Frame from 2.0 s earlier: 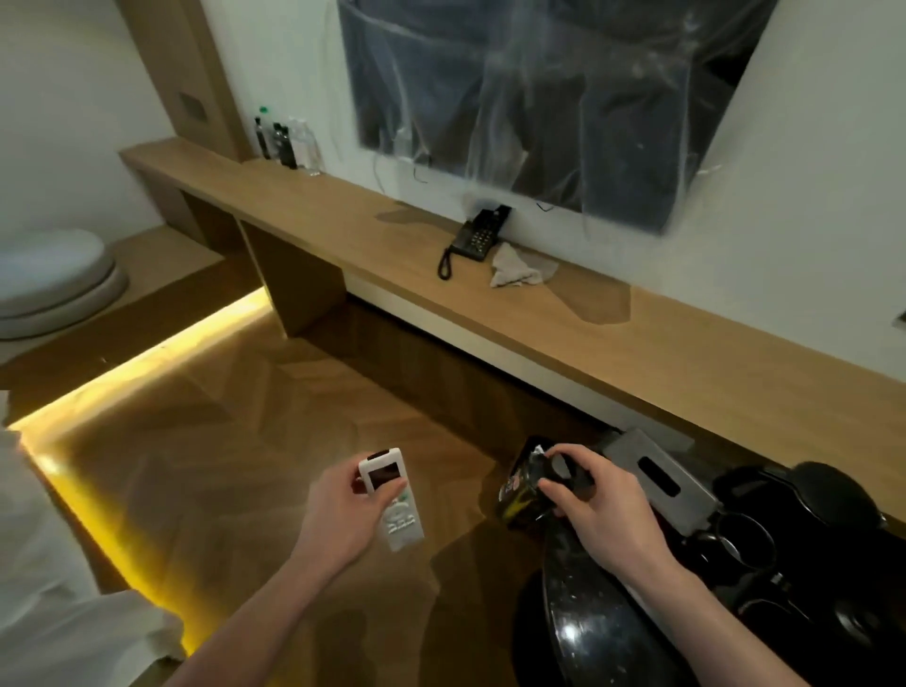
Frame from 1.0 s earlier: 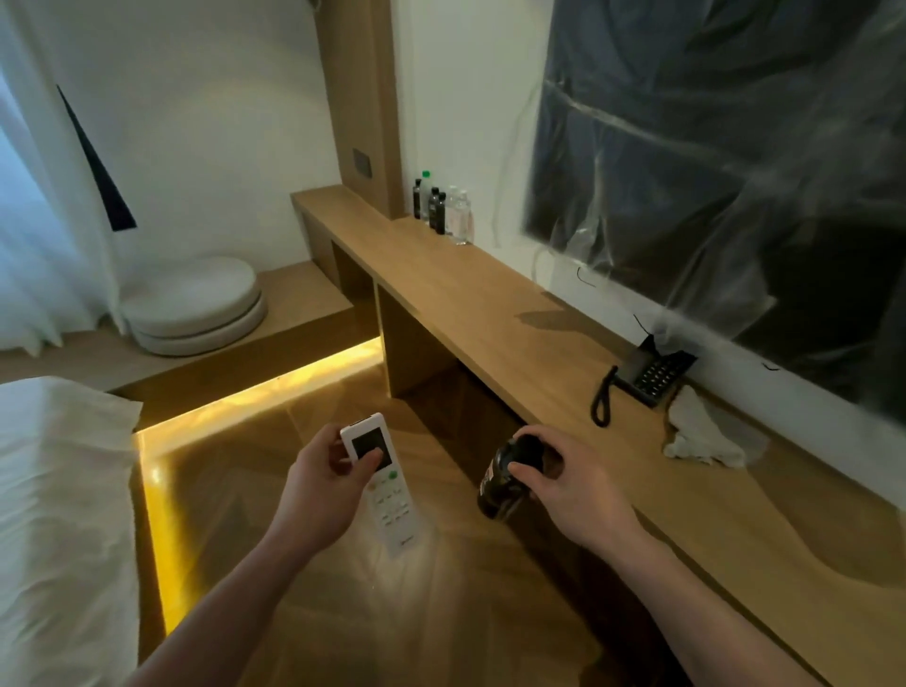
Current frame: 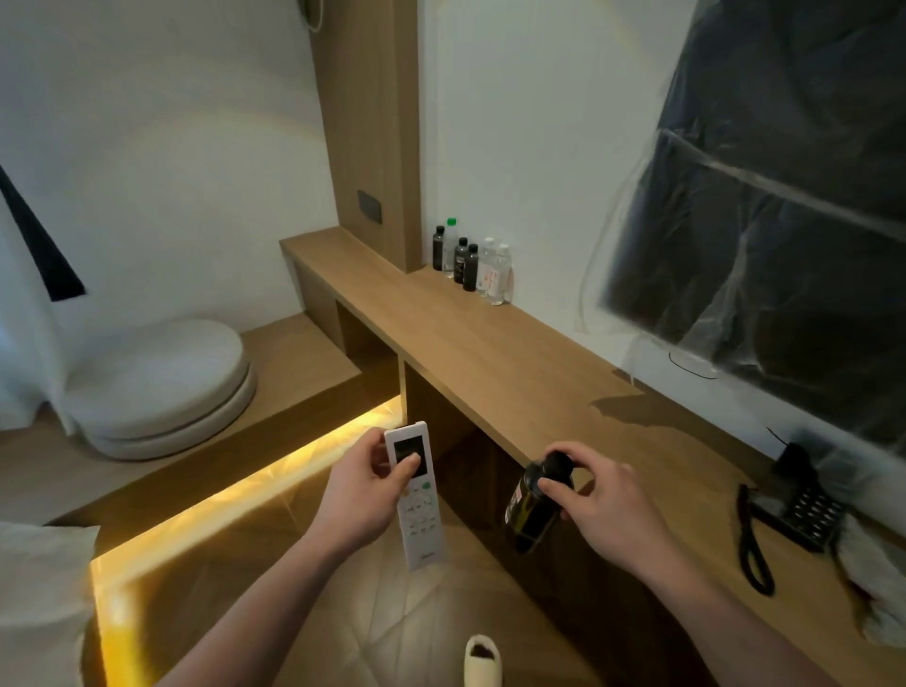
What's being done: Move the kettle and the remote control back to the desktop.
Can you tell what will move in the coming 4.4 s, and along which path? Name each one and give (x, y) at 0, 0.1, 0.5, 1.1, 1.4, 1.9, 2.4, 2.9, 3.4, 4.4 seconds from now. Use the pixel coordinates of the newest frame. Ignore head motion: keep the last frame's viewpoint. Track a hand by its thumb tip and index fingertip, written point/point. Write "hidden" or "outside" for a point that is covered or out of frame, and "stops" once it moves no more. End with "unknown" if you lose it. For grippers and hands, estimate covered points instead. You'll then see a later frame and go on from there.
white remote control: (415, 494) (409, 468) (402, 376) (408, 302) (407, 278) (424, 266) (438, 258) (444, 262) (450, 263) (553, 356)
dark bottle with black cap: (537, 501) (523, 476) (484, 387) (480, 327) (482, 306) (504, 292) (514, 287) stops
left hand: (417, 455)/(408, 438) (409, 432)/(401, 417) (404, 347)/(397, 338) (410, 277)/(407, 274) (410, 254)/(408, 251) (428, 244)/(427, 242) (442, 238)/(441, 237) (448, 242)/(448, 241) (455, 244)/(455, 242) (480, 293)/(486, 291)
right hand: (543, 484)/(542, 455) (527, 458)/(528, 433) (489, 365)/(494, 351) (478, 300)/(482, 288) (479, 280)/(483, 270) (502, 265)/(508, 261) (511, 263)/(518, 260) (508, 271)/(512, 266) (507, 270)/(520, 259) (544, 347)/(549, 356)

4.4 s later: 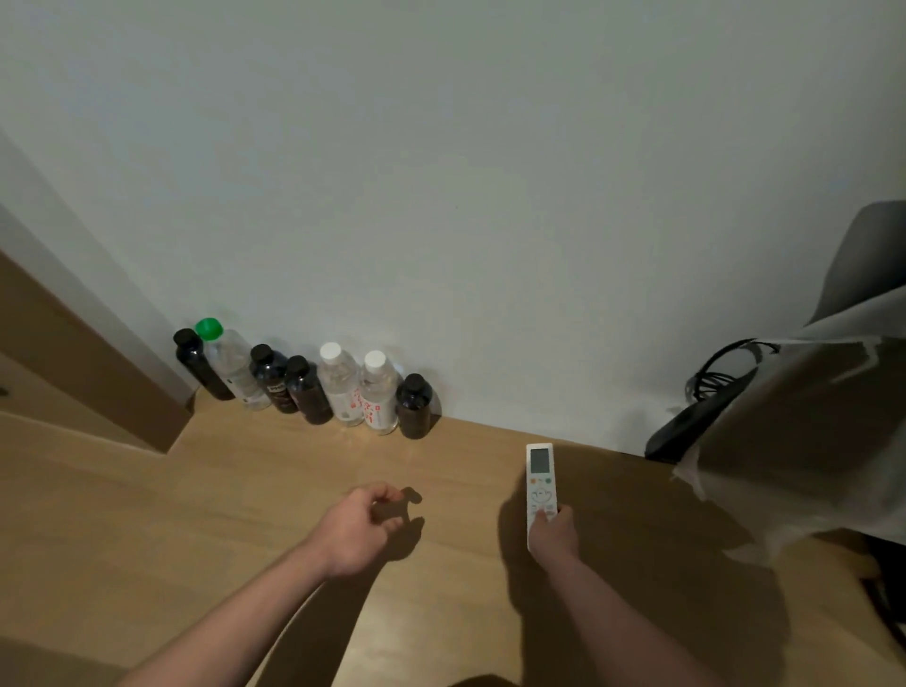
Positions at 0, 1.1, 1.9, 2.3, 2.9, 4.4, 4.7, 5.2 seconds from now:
left hand: (400, 516)/(404, 495) (357, 567)/(367, 522) outside outside unknown
right hand: (542, 512)/(549, 514) (494, 550)/(525, 505) outside outside unknown

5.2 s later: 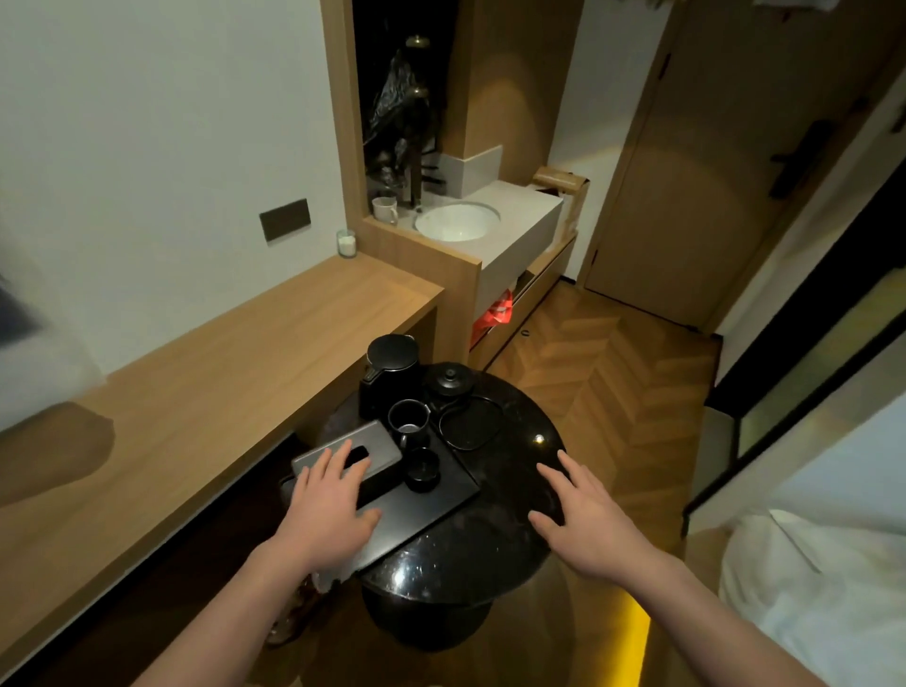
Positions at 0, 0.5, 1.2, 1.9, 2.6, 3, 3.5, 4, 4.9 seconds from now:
black electric kettle: (392, 371) (392, 371) (396, 370) (401, 359) (404, 309) (411, 312) (414, 318) (434, 318) (522, 584)
round black kettle base with cord: (449, 378) (449, 378) (449, 378) (449, 378) (451, 378) (448, 382) (449, 378) (478, 330) (484, 458)
left hand: (383, 498)/(371, 446) (394, 411)/(374, 384) (377, 372)/(357, 375) (388, 362)/(378, 367) (403, 318)/(397, 322) (417, 324)/(413, 322) (422, 330)/(414, 333) (443, 331)/(431, 340) (577, 671)/(540, 683)
right hand: (529, 508)/(539, 455) (521, 417)/(521, 386) (511, 374)/(500, 358) (508, 371)/(498, 363) (461, 376)/(469, 360) (455, 387)/(470, 367) (465, 377)/(468, 375) (496, 317)/(484, 320) (519, 429)/(504, 440)

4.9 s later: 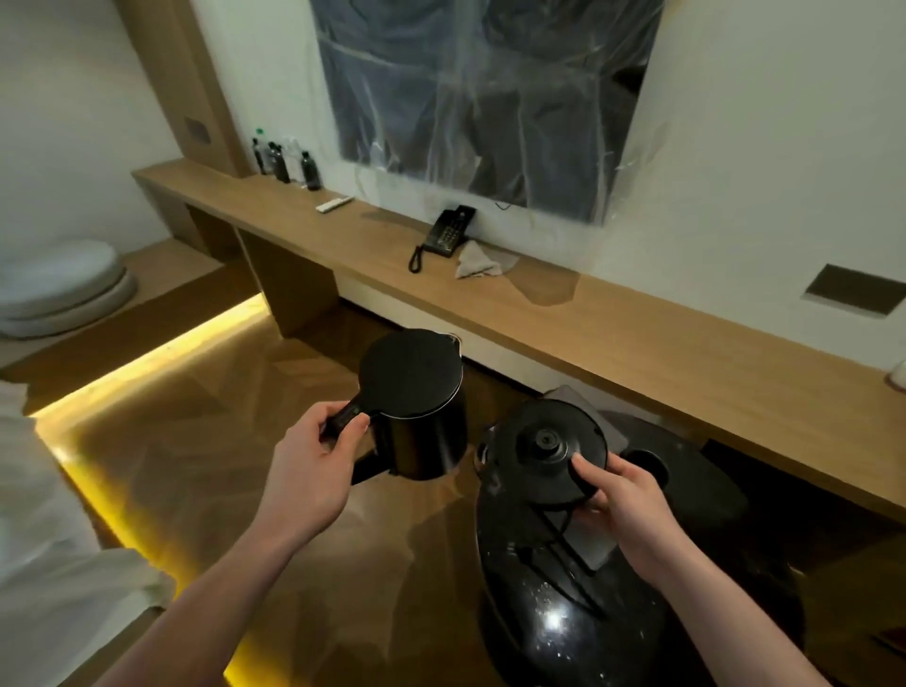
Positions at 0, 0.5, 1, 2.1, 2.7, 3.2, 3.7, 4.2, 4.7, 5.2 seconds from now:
black electric kettle: (413, 402) (257, 360) (199, 297) (151, 184) (164, 148) (175, 129) (218, 128) (248, 136) (266, 145) (292, 149)
round black kettle base with cord: (548, 450) (405, 370) (335, 298) (256, 211) (247, 167) (260, 161) (293, 177) (309, 188) (311, 192) (309, 196)
left hand: (360, 416)/(361, 403) (198, 380)/(200, 372) (143, 312)/(146, 309) (120, 190)/(121, 187) (139, 152)/(141, 155) (154, 130)/(157, 135) (202, 129)/(203, 130) (232, 138)/(233, 137) (251, 148)/(252, 148) (282, 156)/(280, 155)
right hand: (573, 459)/(562, 454) (422, 368)/(417, 366) (347, 293)/(344, 296) (263, 209)/(264, 208) (251, 167)/(256, 171) (256, 162)/(268, 170) (290, 177)/(303, 184) (309, 190)/(310, 193) (313, 189)/(321, 196) (302, 192)/(311, 197)

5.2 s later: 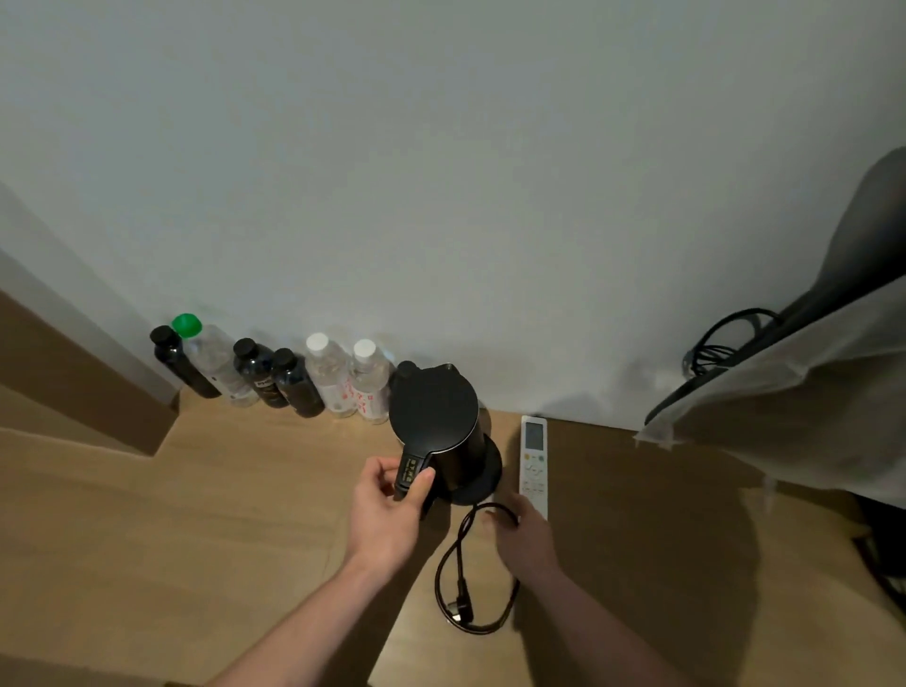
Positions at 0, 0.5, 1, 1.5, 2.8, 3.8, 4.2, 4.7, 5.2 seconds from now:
black electric kettle: (439, 428) (470, 430) (500, 440) (476, 437) (466, 447) (479, 433) (476, 427) stops
round black kettle base with cord: (473, 470) (473, 470) (473, 470) (473, 470) (473, 470) (473, 470) (473, 470) (483, 485) (473, 477)
left hand: (428, 474)/(411, 469) (466, 475)/(448, 472) (493, 480)/(474, 479) (464, 471)/(447, 481) (452, 537)/(427, 461) (495, 485)/(453, 405) (476, 485)/(444, 422) (477, 470)/(442, 430) (470, 471)/(437, 429)
right hand: (488, 515)/(499, 501) (483, 516)/(504, 490) (484, 515)/(489, 497) (492, 518)/(523, 468) (458, 472)/(501, 406) (533, 515)/(557, 488) (497, 524)/(512, 489) (478, 503)/(493, 465) (489, 506)/(500, 460)

